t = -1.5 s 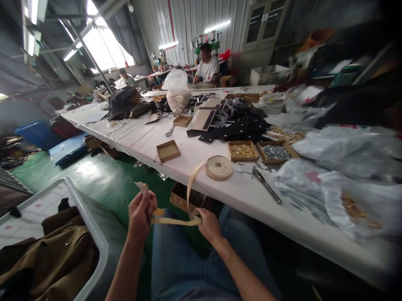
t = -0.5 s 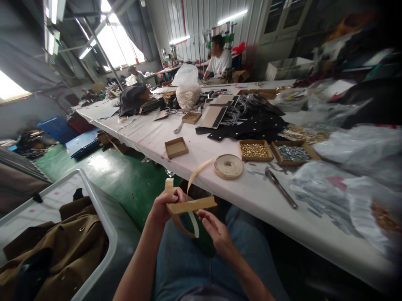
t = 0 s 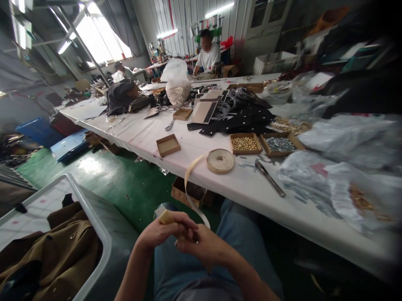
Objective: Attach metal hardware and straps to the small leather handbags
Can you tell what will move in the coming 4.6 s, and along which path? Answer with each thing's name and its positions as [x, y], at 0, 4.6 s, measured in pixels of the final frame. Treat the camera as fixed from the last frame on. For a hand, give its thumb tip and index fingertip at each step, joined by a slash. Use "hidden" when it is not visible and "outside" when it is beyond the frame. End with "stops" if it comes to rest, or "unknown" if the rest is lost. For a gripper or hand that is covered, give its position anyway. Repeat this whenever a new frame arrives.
left hand: [188, 229]/[197, 230] [166, 209]/[170, 200]

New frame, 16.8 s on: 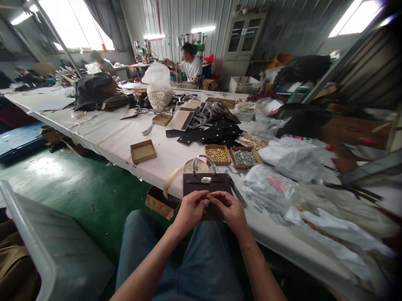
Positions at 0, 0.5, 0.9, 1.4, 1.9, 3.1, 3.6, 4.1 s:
small gold metal fitting: [209, 197] [212, 197] [211, 198] [212, 200] [214, 203] [220, 200] hidden hidden
left hand: [208, 201]/[211, 193] [215, 198]/[217, 197] [210, 197]/[215, 197] [211, 199]/[214, 202] [215, 198]/[216, 203] [217, 196]/[223, 196] [225, 197]/[224, 199] [223, 194]/[224, 195]
right hand: [212, 199]/[212, 195] [217, 196]/[214, 195] [217, 198]/[212, 195] [217, 200]/[212, 199] [217, 201]/[213, 203] [222, 196]/[218, 196] unknown

